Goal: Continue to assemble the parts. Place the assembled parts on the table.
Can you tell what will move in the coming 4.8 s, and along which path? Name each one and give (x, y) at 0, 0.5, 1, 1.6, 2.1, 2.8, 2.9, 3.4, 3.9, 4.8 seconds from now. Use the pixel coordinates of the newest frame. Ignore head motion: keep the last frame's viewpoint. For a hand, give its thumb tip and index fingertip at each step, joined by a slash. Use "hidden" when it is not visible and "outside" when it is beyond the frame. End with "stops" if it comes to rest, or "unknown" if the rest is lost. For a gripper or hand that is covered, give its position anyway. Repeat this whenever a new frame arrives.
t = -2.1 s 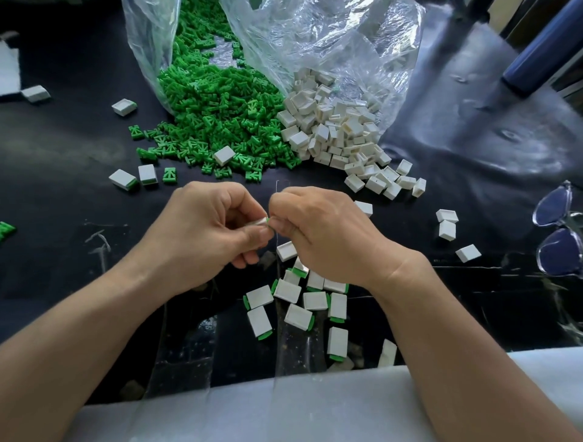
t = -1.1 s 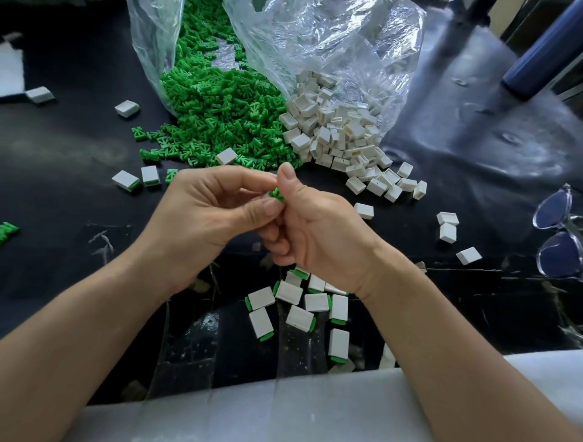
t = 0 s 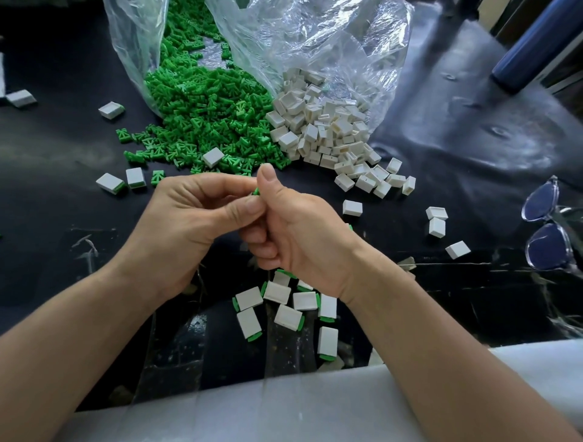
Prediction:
white plastic housing: hidden hidden (258, 204) (258, 204) hidden hidden hidden hidden (255, 204) (293, 277)
left hand: (263, 209)/(280, 197) (265, 212)/(281, 198) (257, 198)/(278, 191) (254, 199)/(278, 188) (254, 199)/(281, 189) (258, 198)/(281, 197) (257, 202)/(278, 199) (254, 207)/(280, 195) (265, 198)/(275, 190) (289, 222)/(297, 233)
right hand: (250, 167)/(213, 219) (249, 176)/(222, 226) (252, 173)/(216, 216) (246, 176)/(239, 214) (246, 178)/(230, 225) (249, 171)/(236, 220) (248, 173)/(228, 213) (246, 172)/(223, 210) (281, 142)/(266, 203) (297, 150)/(254, 96)

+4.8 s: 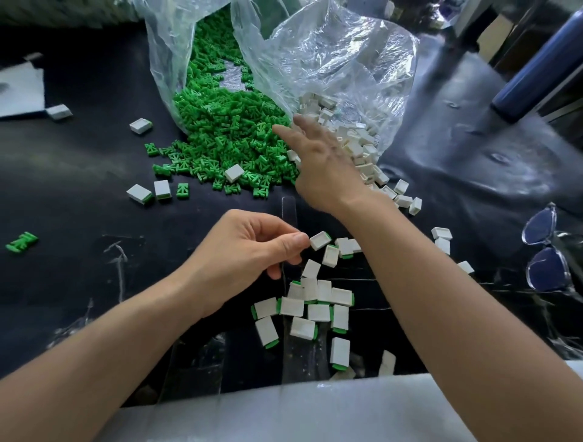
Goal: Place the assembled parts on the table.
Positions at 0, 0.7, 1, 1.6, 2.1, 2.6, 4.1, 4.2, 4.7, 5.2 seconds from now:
white plastic housing: hidden (308, 194) (309, 195) (278, 218) (275, 217) (277, 216) (274, 202) (277, 201) (275, 200) hidden
green plastic clip: hidden hidden hidden hidden (302, 203) (281, 210) (278, 200) (284, 197) (283, 195) (278, 195)
left hand: (311, 238)/(315, 248) (309, 236)/(312, 247) (309, 237)/(311, 248) (278, 220)/(284, 213) (275, 220)/(286, 208) (286, 221)/(285, 213) (280, 209)/(283, 202) (282, 209)/(286, 196) (280, 210)/(283, 200) (284, 215)/(295, 204)
right hand: (312, 169)/(275, 119) (328, 187)/(312, 168) (305, 201)/(299, 181) (301, 191)/(293, 180) (293, 191)/(305, 190) (282, 205)/(271, 197) (278, 190)/(285, 218) (293, 166)/(281, 207) (280, 166)/(261, 225) (266, 184)/(263, 229)

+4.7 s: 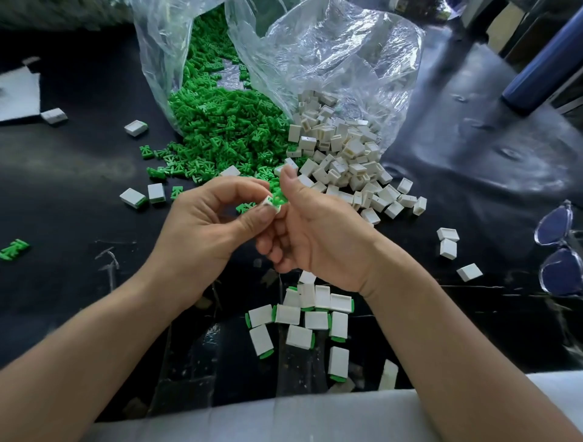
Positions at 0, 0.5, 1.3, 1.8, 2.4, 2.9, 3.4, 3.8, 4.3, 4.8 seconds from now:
white plastic housing: (269, 203) hidden hidden (269, 218) (269, 217) (268, 217) (291, 249) (291, 263) (286, 277) (286, 277)
green plastic clip: (278, 198) (273, 198) (266, 198) (266, 205) (265, 206) (264, 206) (297, 236) (297, 251) (281, 266) (281, 266)
white plastic housing: hidden hidden hidden hidden (332, 213) (332, 213) (332, 213) (331, 213) (263, 210) (256, 214)
left hand: (272, 214)/(276, 203) (276, 219)/(288, 207) (281, 208)/(292, 191) (266, 215)/(287, 202) (264, 217)/(288, 208) (265, 215)/(288, 210) (298, 246)/(306, 230) (302, 245)/(311, 235) (262, 204)/(266, 203) (260, 219)/(263, 202)
right hand: (273, 167)/(253, 231) (259, 187)/(257, 233) (261, 191)/(262, 230) (259, 194)/(249, 237) (253, 191)/(235, 214) (259, 182)/(262, 237) (322, 162)/(322, 190) (317, 209)/(319, 200) (272, 215)/(266, 199) (307, 194)/(296, 193)

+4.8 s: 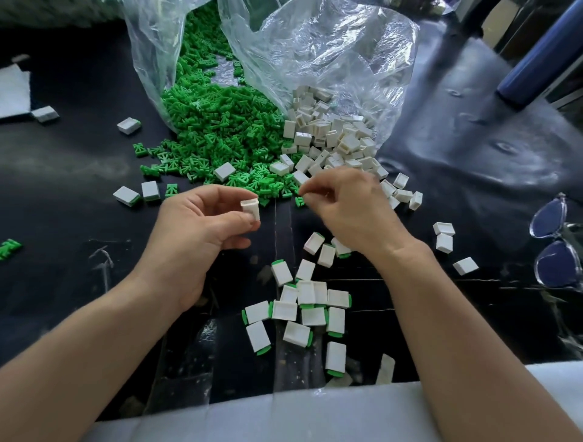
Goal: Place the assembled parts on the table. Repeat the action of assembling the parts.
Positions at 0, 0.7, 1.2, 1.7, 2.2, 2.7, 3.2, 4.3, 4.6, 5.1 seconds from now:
white plastic housing: (251, 210) (260, 215) (267, 214) (265, 211) (267, 219) (266, 232) hidden (266, 197) (265, 201) hidden
green plastic clip: (300, 200) (304, 192) (274, 206) (270, 209) (272, 219) (271, 232) hidden (271, 193) (269, 198) hidden
left hand: (256, 215)/(258, 198) (268, 225)/(268, 199) (274, 221)/(274, 212) (274, 218)/(274, 212) (274, 223)/(276, 225) (274, 236)/(275, 243) (276, 251)/(275, 257) (269, 208)/(277, 197) (274, 211)/(280, 201) (272, 215)/(280, 202)
right hand: (302, 190)/(292, 189) (303, 190)/(291, 178) (271, 190)/(271, 192) (266, 200)/(268, 209) (268, 208)/(287, 229) (266, 223)/(284, 240) (264, 236)/(289, 246) (272, 163)/(246, 224) (261, 164)/(232, 233) (250, 180)/(225, 231)

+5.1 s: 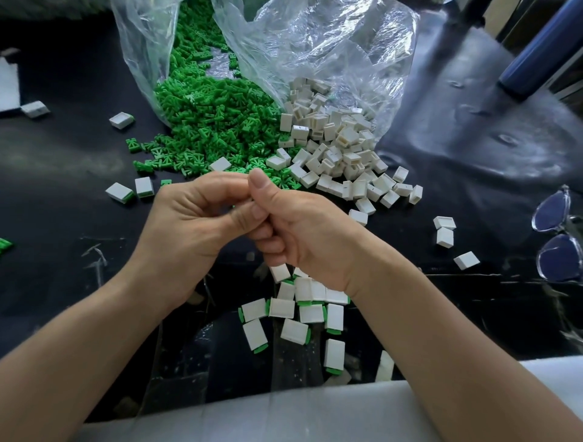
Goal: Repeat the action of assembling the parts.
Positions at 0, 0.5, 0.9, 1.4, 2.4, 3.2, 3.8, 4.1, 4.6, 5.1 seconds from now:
white plastic housing: hidden hidden hidden (260, 204) hidden hidden (260, 204) (271, 217) (296, 306) (296, 306)
green plastic clip: hidden hidden hidden (257, 192) hidden hidden (262, 192) (273, 202) (297, 321) (297, 321)
left hand: (267, 211)/(276, 197) (280, 210)/(285, 193) (279, 207)/(287, 188) (263, 202)/(278, 187) (261, 204)/(274, 185) (251, 206)/(272, 189) (256, 202)/(279, 191) (273, 217)/(284, 202) (293, 230)/(303, 232) (280, 221)/(288, 217)
right hand: (245, 175)/(220, 227) (244, 177)/(225, 234) (244, 179)/(211, 209) (248, 178)/(217, 214) (241, 178)/(226, 200) (242, 182)/(225, 199) (257, 157)/(254, 228) (299, 140)/(288, 192) (311, 177)/(306, 160) (301, 184)/(303, 164)

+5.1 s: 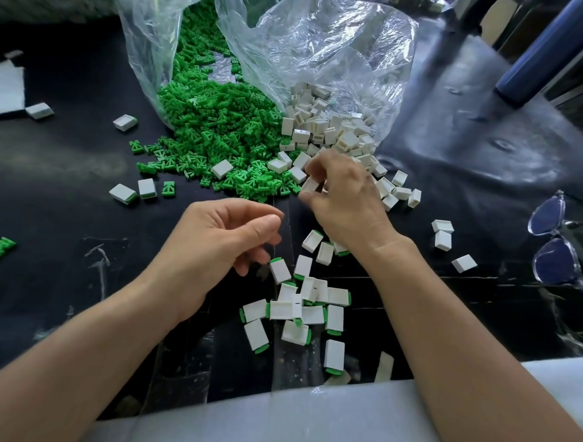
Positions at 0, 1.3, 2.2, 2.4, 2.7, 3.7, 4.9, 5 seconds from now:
white plastic housing: (310, 186) (254, 214) (250, 210) (252, 210) (256, 212) (258, 212) (256, 200) (255, 201)
green plastic clip: hidden (276, 192) (291, 179) (285, 185) (271, 200) (265, 207) (271, 193) (269, 196)
left hand: (282, 223)/(290, 219) (260, 209)/(262, 208) (260, 215)/(265, 197) (261, 217)/(262, 204) (267, 218)/(266, 207) (268, 215)/(273, 216) (270, 207)/(279, 202) (272, 211)/(285, 196)
right hand: (301, 187)/(304, 168) (268, 196)/(269, 180) (285, 190)/(278, 175) (281, 185)/(277, 185) (273, 198)/(268, 193) (264, 200)/(272, 220) (266, 160)/(237, 233) (259, 163)/(235, 232)

